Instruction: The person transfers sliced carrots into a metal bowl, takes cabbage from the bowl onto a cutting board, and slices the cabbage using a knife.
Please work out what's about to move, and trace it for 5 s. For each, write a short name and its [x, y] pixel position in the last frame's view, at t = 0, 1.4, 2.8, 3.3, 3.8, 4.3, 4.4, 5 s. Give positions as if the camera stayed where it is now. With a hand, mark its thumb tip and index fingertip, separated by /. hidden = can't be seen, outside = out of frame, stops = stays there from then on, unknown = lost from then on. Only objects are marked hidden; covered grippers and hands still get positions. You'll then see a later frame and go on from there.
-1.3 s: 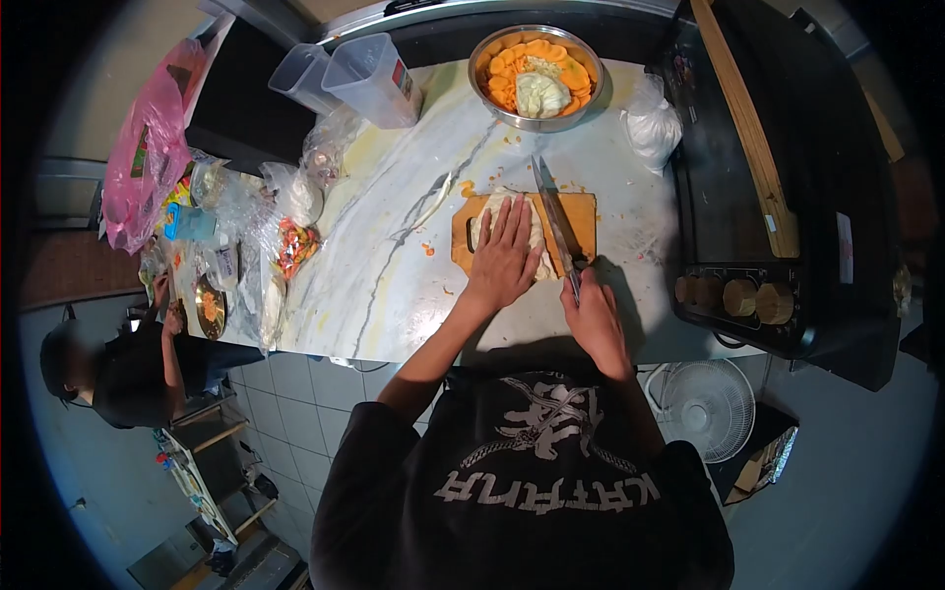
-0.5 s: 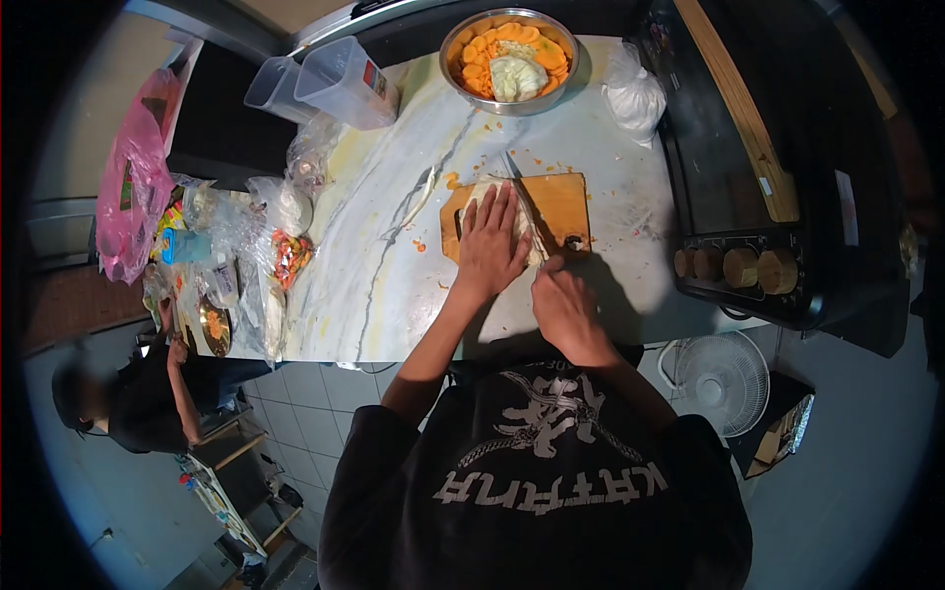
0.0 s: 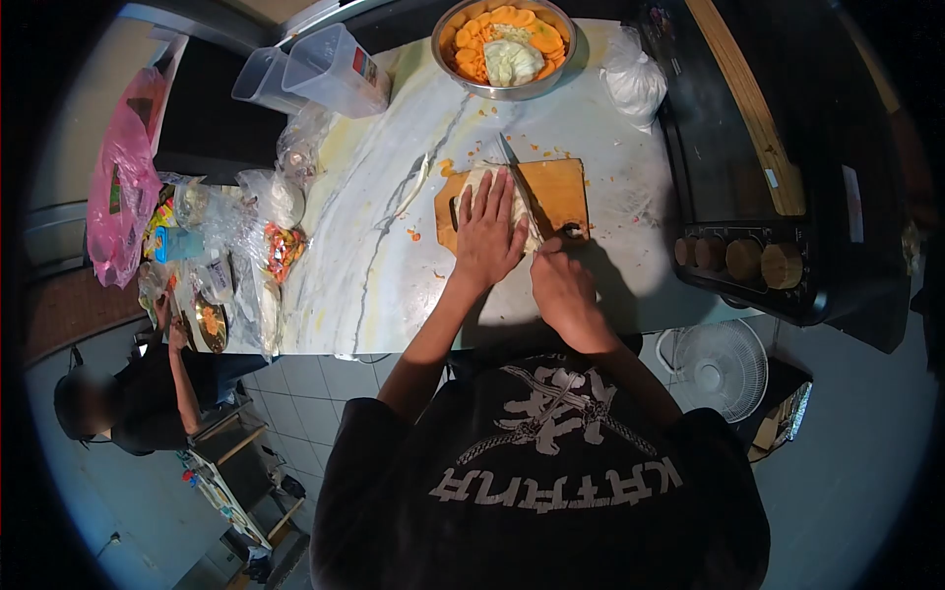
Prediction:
kitchen knife: [526, 198] [533, 215] [538, 229] [539, 231] [539, 232] [542, 246] stops
right hand: [544, 264]/[552, 262] [546, 278]/[557, 280] [552, 293]/[564, 296] [551, 290]/[564, 291] [552, 292]/[565, 294] [554, 309]/[568, 307] stops

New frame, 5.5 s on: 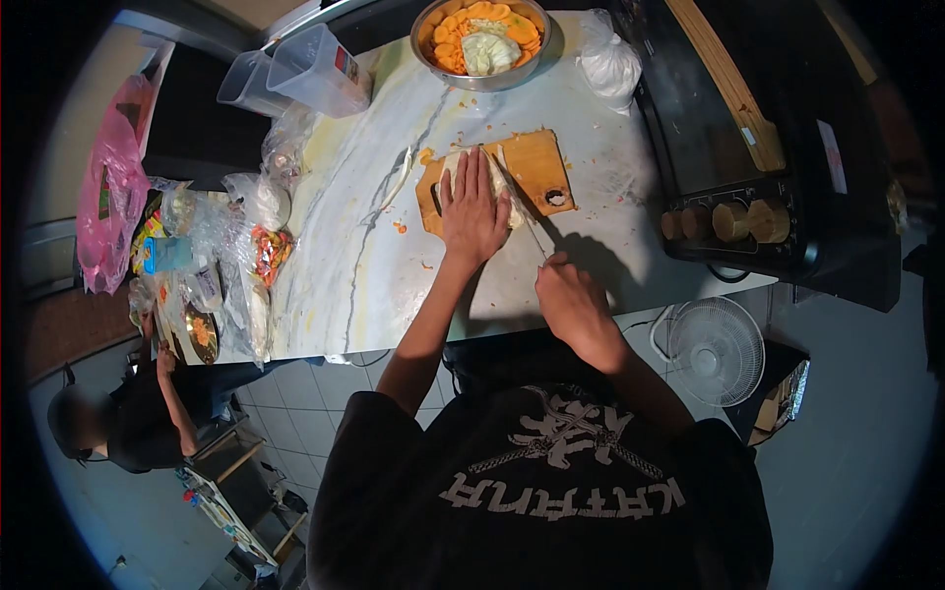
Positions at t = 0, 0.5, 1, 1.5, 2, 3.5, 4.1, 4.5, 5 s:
kitchen knife: [524, 214] [528, 218] [523, 209] [515, 191] [515, 191] [515, 157] [524, 162] [523, 174] [525, 176]
right hand: [550, 279]/[558, 275] [541, 275]/[557, 278] [540, 266]/[559, 267] [531, 244]/[548, 249] [529, 247]/[549, 249] [542, 202]/[561, 201] [549, 209]/[566, 204] [540, 224]/[553, 225] [543, 232]/[554, 235]

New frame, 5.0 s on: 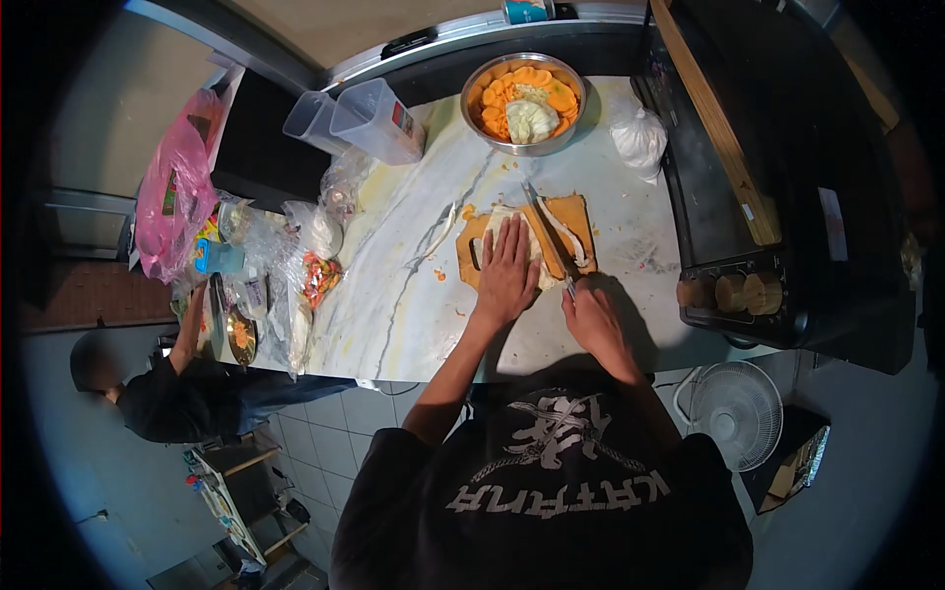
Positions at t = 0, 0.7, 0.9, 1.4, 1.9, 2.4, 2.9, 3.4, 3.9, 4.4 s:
kitchen knife: [554, 240] [535, 236] [532, 235] [531, 236] [533, 236] [536, 237] [535, 236] [535, 239] [540, 246] [540, 249]
right hand: [565, 293]/[576, 296] [543, 290]/[557, 287] [539, 293]/[553, 292] [541, 292]/[554, 296] [545, 290]/[557, 292] [553, 298]/[558, 295] [545, 291]/[559, 292] [547, 296]/[559, 298] [548, 302]/[563, 302] [555, 308]/[562, 307]

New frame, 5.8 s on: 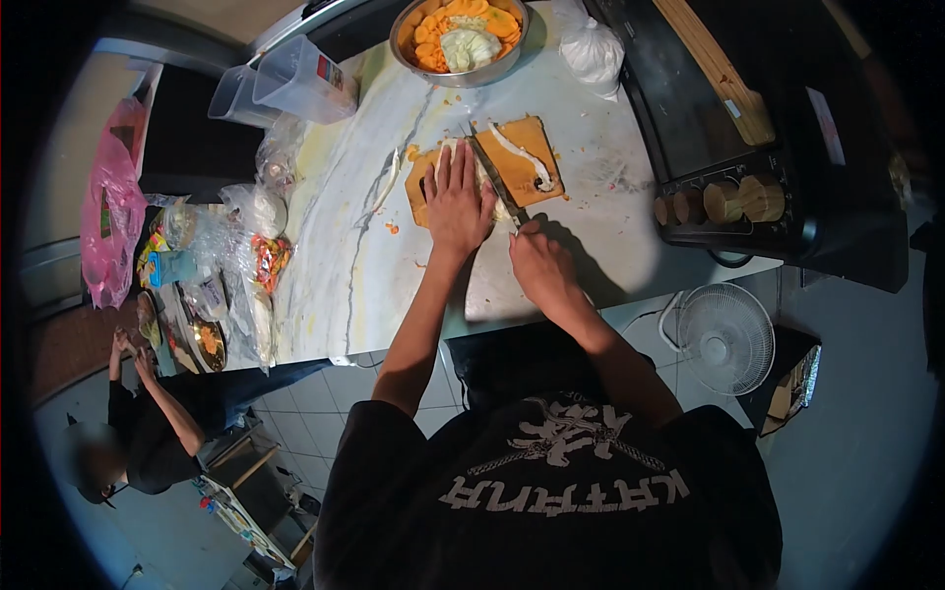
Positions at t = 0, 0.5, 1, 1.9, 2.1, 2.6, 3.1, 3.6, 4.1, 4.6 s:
left hand: [488, 185]/[466, 146] [488, 184]/[464, 146] [490, 184]/[465, 146] [491, 186]/[464, 145] [491, 185]/[464, 144] [491, 184]/[464, 144] [488, 184]/[462, 143] [481, 180]/[460, 146] [513, 215]/[500, 192] [500, 209]/[498, 195]
right hand: [510, 239]/[529, 242] [504, 233]/[522, 234] [518, 242]/[534, 245] [521, 233]/[540, 234] [513, 223]/[533, 221] [521, 237]/[539, 234] [520, 238]/[538, 239] [533, 244]/[550, 241] [530, 235]/[550, 226] [534, 236]/[551, 223]

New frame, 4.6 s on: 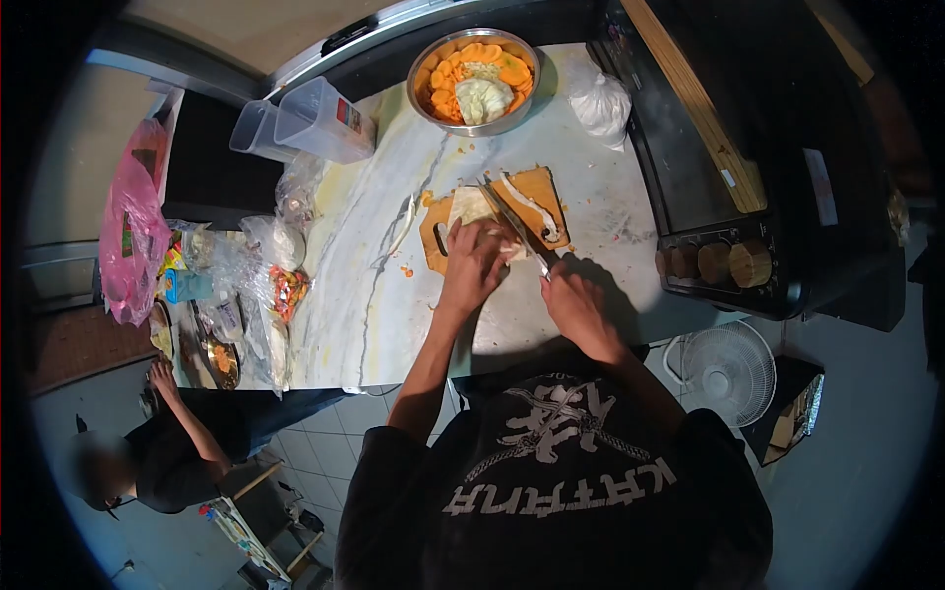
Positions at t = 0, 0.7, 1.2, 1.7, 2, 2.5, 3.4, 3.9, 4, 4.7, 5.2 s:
kitchen knife: [520, 232] [513, 233] [512, 233] [525, 241] [525, 238] [530, 240] [530, 240] [523, 238] [524, 240] [497, 225] [493, 216]
left hand: [509, 260]/[507, 246] [505, 248]/[501, 241] [503, 248]/[498, 243] [501, 248]/[497, 241] [504, 252]/[501, 238] [513, 258]/[509, 242] [494, 248]/[490, 229] [488, 231]/[475, 198] [488, 231]/[474, 197] [487, 231]/[468, 193] [489, 233]/[469, 191]
right hand: [540, 286]/[557, 272] [531, 286]/[544, 290] [529, 289]/[547, 286] [543, 294]/[562, 285] [548, 290]/[564, 284] [543, 293]/[559, 286] [550, 294]/[563, 285] [538, 285]/[551, 286] [537, 286]/[550, 287] [513, 278]/[527, 275] [503, 282]/[515, 282]

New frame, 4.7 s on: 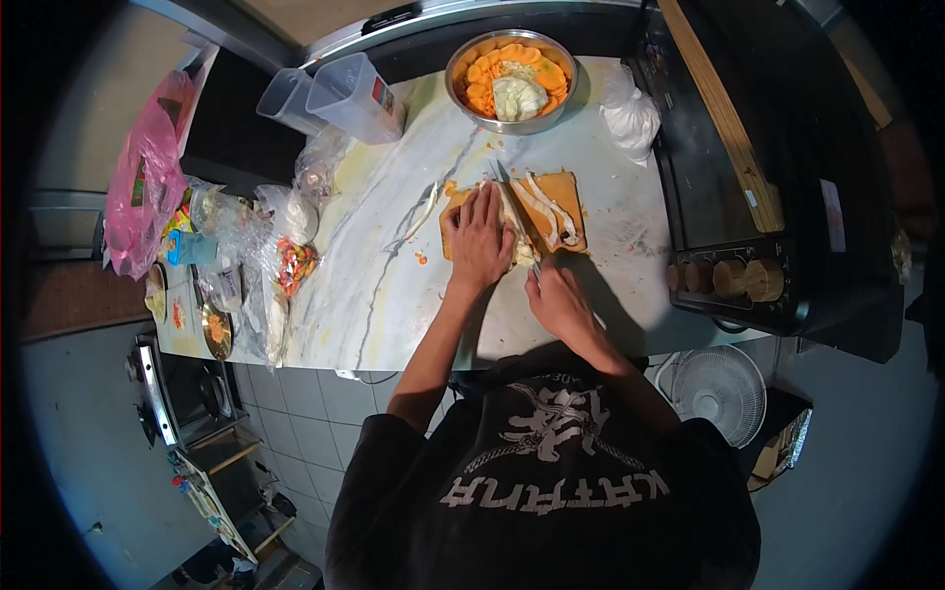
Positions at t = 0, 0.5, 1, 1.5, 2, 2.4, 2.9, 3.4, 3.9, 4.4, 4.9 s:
kitchen knife: [520, 221] [516, 213] [511, 208] [509, 202] [521, 233] [524, 247] [529, 274] [528, 264] [522, 235] [519, 226] [514, 215]
right hand: [530, 275]/[544, 275] [519, 278]/[531, 280] [520, 271]/[530, 276] [516, 267]/[528, 265] [526, 293]/[540, 285] [538, 311]/[548, 305] [538, 329]/[551, 328] [536, 316]/[550, 321] [525, 289]/[542, 296] [524, 281]/[542, 288] [517, 269]/[534, 276]

